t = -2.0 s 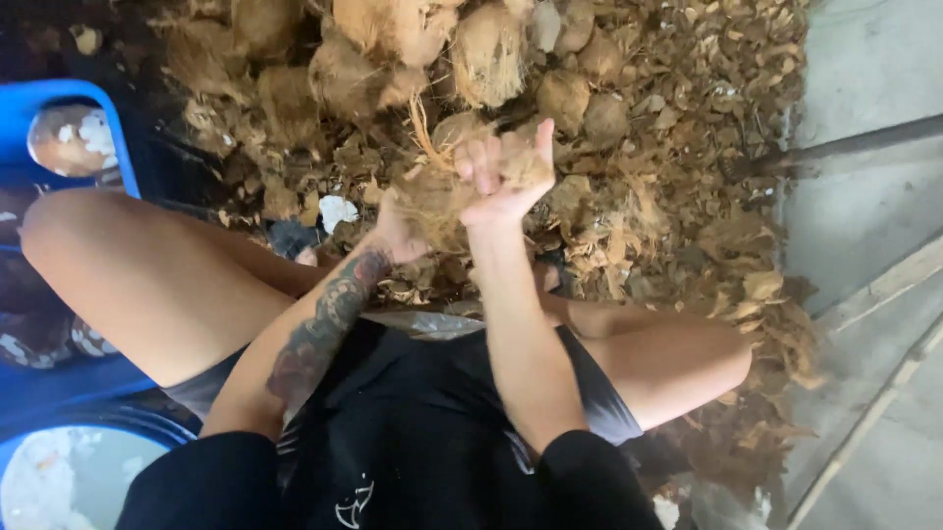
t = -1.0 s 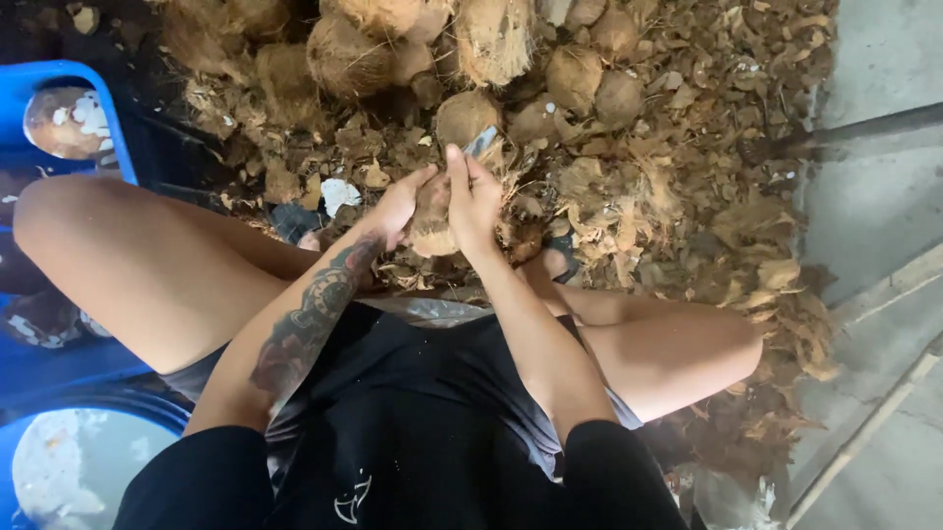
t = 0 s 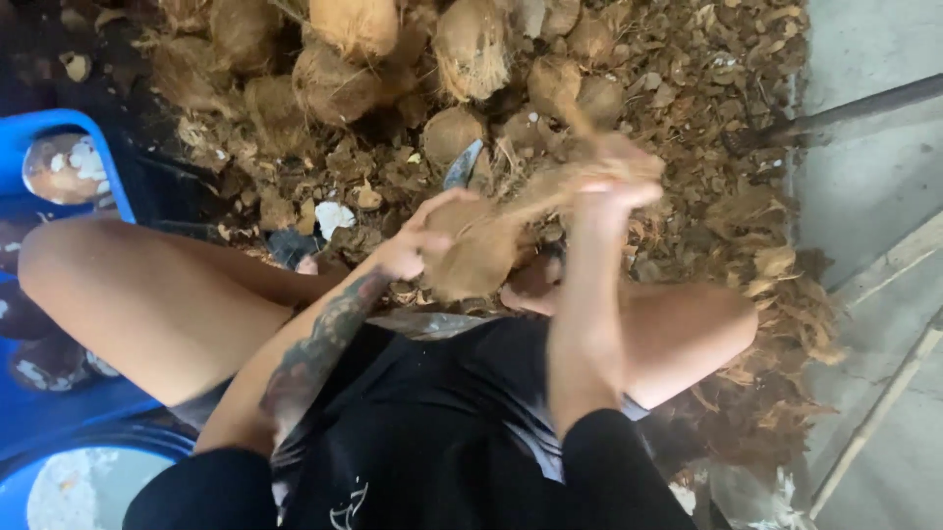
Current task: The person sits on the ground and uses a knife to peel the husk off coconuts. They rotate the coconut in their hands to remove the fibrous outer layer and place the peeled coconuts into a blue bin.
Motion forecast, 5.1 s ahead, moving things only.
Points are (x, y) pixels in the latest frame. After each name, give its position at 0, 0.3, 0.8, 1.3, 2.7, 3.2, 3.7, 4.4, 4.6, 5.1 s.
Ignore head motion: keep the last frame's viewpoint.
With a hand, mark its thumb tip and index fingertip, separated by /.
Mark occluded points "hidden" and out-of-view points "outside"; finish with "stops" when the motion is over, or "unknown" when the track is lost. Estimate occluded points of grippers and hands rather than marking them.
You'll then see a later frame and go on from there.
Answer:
brown coconut: (467, 249) (426, 213) (421, 194) (416, 212) (432, 218) (444, 236) (438, 221) (435, 223) (433, 232) (425, 204)
strip of coconut husk fibre: (567, 177) (681, 178) (652, 181) (652, 181) (652, 181) (652, 181) (652, 181) (652, 181) (652, 181) hidden
left hand: (451, 243)/(466, 191) (407, 187)/(432, 176) (403, 151)/(424, 159) (429, 184)/(402, 170) (414, 182)/(440, 169) (450, 211)/(452, 188) (431, 201)/(434, 180) (424, 180)/(433, 177) (433, 187)/(444, 184) (398, 153)/(425, 146)
right hand: (678, 159)/(653, 156) (815, 173)/(785, 173) (574, 158)/(607, 147) (434, 195)/(439, 201) (582, 136)/(584, 127) (481, 171)/(486, 176) (458, 184)/(469, 182) (482, 187)/(489, 173) (453, 197)/(450, 192) (645, 173)/(682, 157)

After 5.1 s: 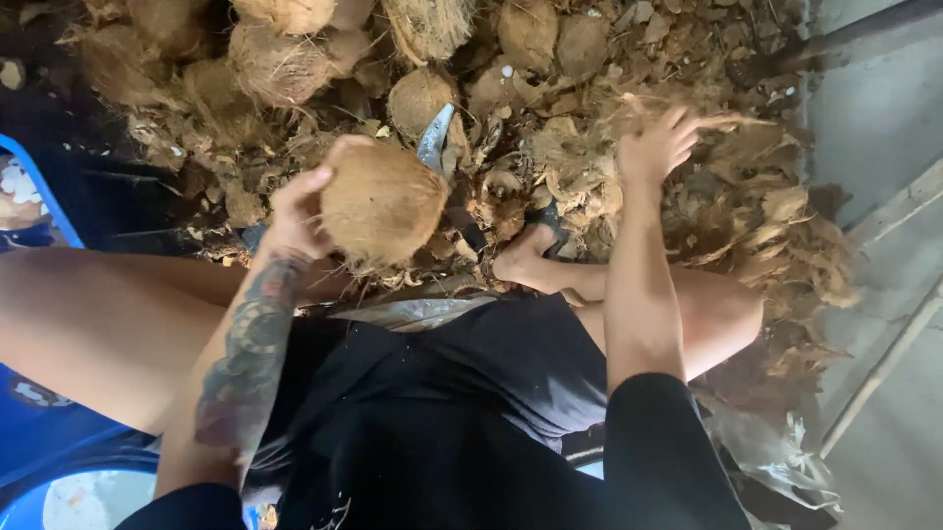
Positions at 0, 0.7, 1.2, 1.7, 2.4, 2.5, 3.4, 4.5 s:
brown coconut: (380, 203) (324, 155) (325, 160) (333, 171) (344, 181) (348, 188) (342, 190) (354, 199)
curved machete knife: (442, 165) (442, 165) (412, 163) (342, 255) (364, 275) (358, 285) (394, 305) (390, 297)
left hand: (337, 152)/(373, 136) (257, 126)/(314, 113) (268, 134)/(314, 122) (281, 138)/(330, 134) (313, 153)/(341, 150) (314, 151)/(346, 148) (312, 163)/(338, 151) (339, 164)/(354, 156)
right hand: (634, 128)/(675, 106) (555, 146)/(563, 148) (445, 211)/(448, 198) (437, 277)/(443, 285) (415, 314)/(421, 322) (414, 325)/(421, 333) (417, 307)/(425, 321) (439, 286)/(446, 300)

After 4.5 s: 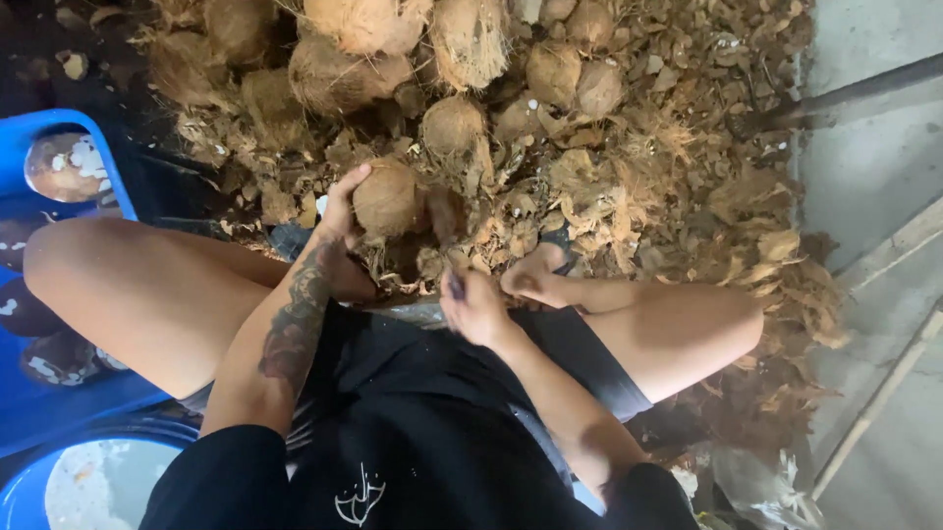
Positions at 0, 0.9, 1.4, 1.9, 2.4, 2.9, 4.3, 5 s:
curved machete knife: (449, 253) (472, 250) (455, 277) (439, 265) (527, 304) (569, 336) (515, 211) (442, 260)
left hand: (379, 162)/(388, 159) (354, 150)/(387, 149) (349, 149)/(387, 151) (343, 153)/(377, 149) (358, 151)/(380, 157) (365, 147)/(390, 156) (341, 153)/(377, 153) (337, 153)/(373, 152)
right hand: (459, 283)/(465, 297) (445, 334)/(451, 333) (443, 319)/(449, 327) (435, 300)/(443, 316) (431, 298)/(435, 290) (443, 349)/(448, 356) (451, 322)/(453, 317) (438, 308)/(443, 319)

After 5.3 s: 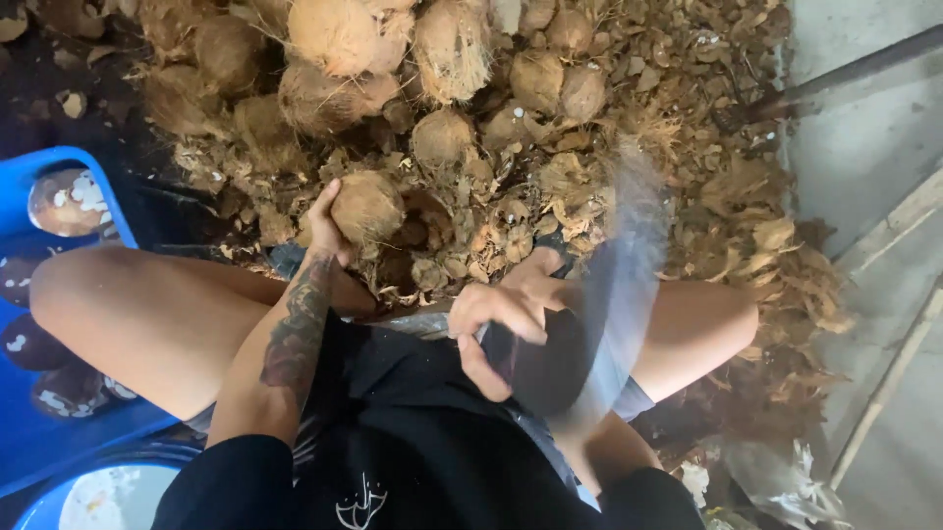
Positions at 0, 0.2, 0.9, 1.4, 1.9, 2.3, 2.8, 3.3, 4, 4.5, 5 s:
brown coconut: (367, 208) (368, 210) (359, 208) (368, 202) (369, 215) (359, 190) (370, 202) (371, 208) (367, 198) (368, 210) (369, 203)
curved machete knife: (589, 324) (414, 255) (448, 278) (455, 250) (581, 378) (476, 249) (455, 244) (519, 303) (426, 254) (571, 346) (515, 195)
left hand: (336, 178)/(363, 176) (340, 182)/(363, 175) (320, 172)/(357, 171) (333, 173)/(368, 176) (344, 176)/(375, 182) (317, 160)/(357, 158) (332, 166)/(369, 166) (345, 176)/(367, 174) (340, 173)/(363, 172) (335, 178)/(365, 177) (330, 166)/(372, 164)
right hand: (456, 330)/(455, 331) (429, 317)/(438, 313) (442, 317)/(446, 329) (409, 288)/(412, 292) (452, 332)/(456, 336) (485, 305)/(474, 310) (455, 316)/(455, 316) (427, 311)/(434, 301) (459, 292)/(467, 306) (459, 311)/(462, 312) (463, 295)/(459, 292)

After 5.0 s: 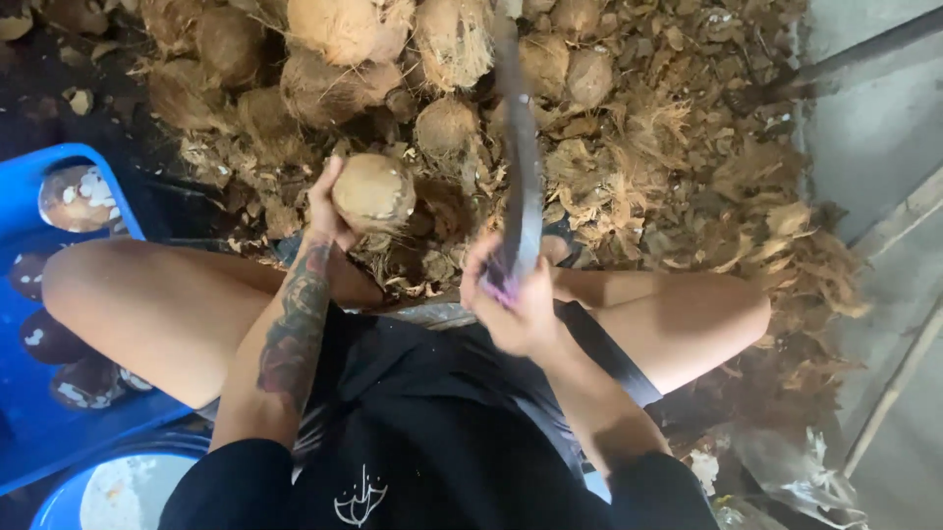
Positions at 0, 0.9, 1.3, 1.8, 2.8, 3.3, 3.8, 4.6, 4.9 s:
brown coconut: (373, 194) (369, 191) (368, 197) (361, 182) (365, 185) (374, 191) (372, 180) (393, 206) (380, 169)
curved machete knife: (520, 184) (429, 252) (590, 202) (490, 235) (446, 273) (554, 327) (417, 253) (443, 247) (417, 231)
left hand: (333, 158)/(375, 155) (335, 156)/(365, 155) (340, 160)/(365, 163) (324, 147)/(356, 143) (337, 155)/(367, 151) (352, 160)/(373, 161) (343, 147)/(363, 133) (371, 162)/(390, 175) (345, 139)/(379, 140)
right hand: (468, 287)/(464, 284) (442, 291)/(446, 277) (475, 277)/(483, 284) (472, 285)/(471, 293) (439, 303)/(445, 312) (435, 298)/(440, 307) (398, 317)/(404, 324) (444, 303)/(448, 314) (419, 315)/(426, 320)

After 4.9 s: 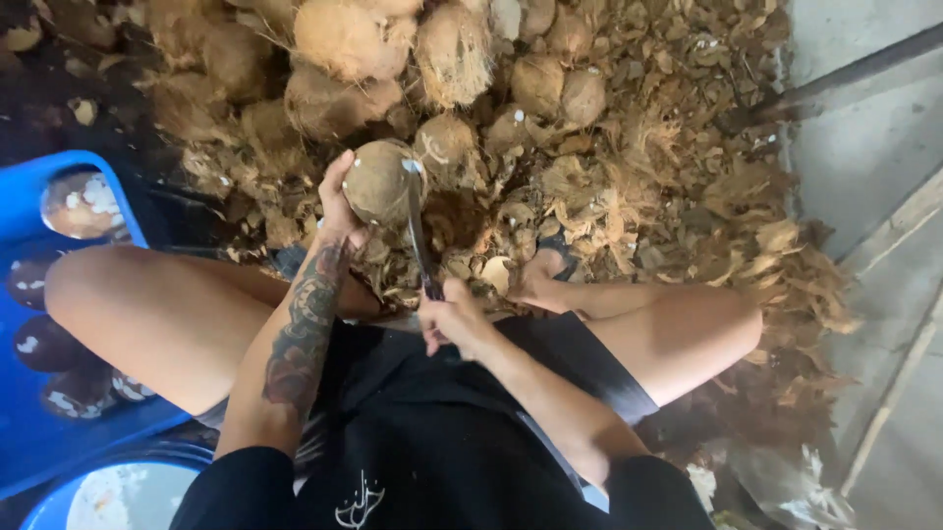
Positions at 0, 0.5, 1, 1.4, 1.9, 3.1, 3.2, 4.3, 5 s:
brown coconut: (383, 183) (376, 202) (369, 206) (371, 203) (388, 229) (382, 219) (383, 228) (383, 215) (379, 224)
curved machete knife: (418, 243) (698, 316) (470, 233) (422, 252) (595, 361) (451, 251) (510, 224) (457, 264) (453, 267)
left hand: (351, 154)/(383, 155) (352, 165)/(372, 175) (332, 174)/(363, 169) (339, 182)/(363, 167) (368, 191)/(394, 200) (343, 185)/(386, 177) (362, 194)/(388, 198) (355, 183)/(390, 171) (358, 196)/(391, 181)
right hand: (420, 324)/(426, 330) (472, 307)/(481, 307) (451, 308)/(453, 321) (431, 315)/(440, 331) (477, 335)/(481, 351) (451, 313)/(454, 311) (466, 311)/(461, 317) (453, 297)/(454, 304) (451, 299)/(447, 296)

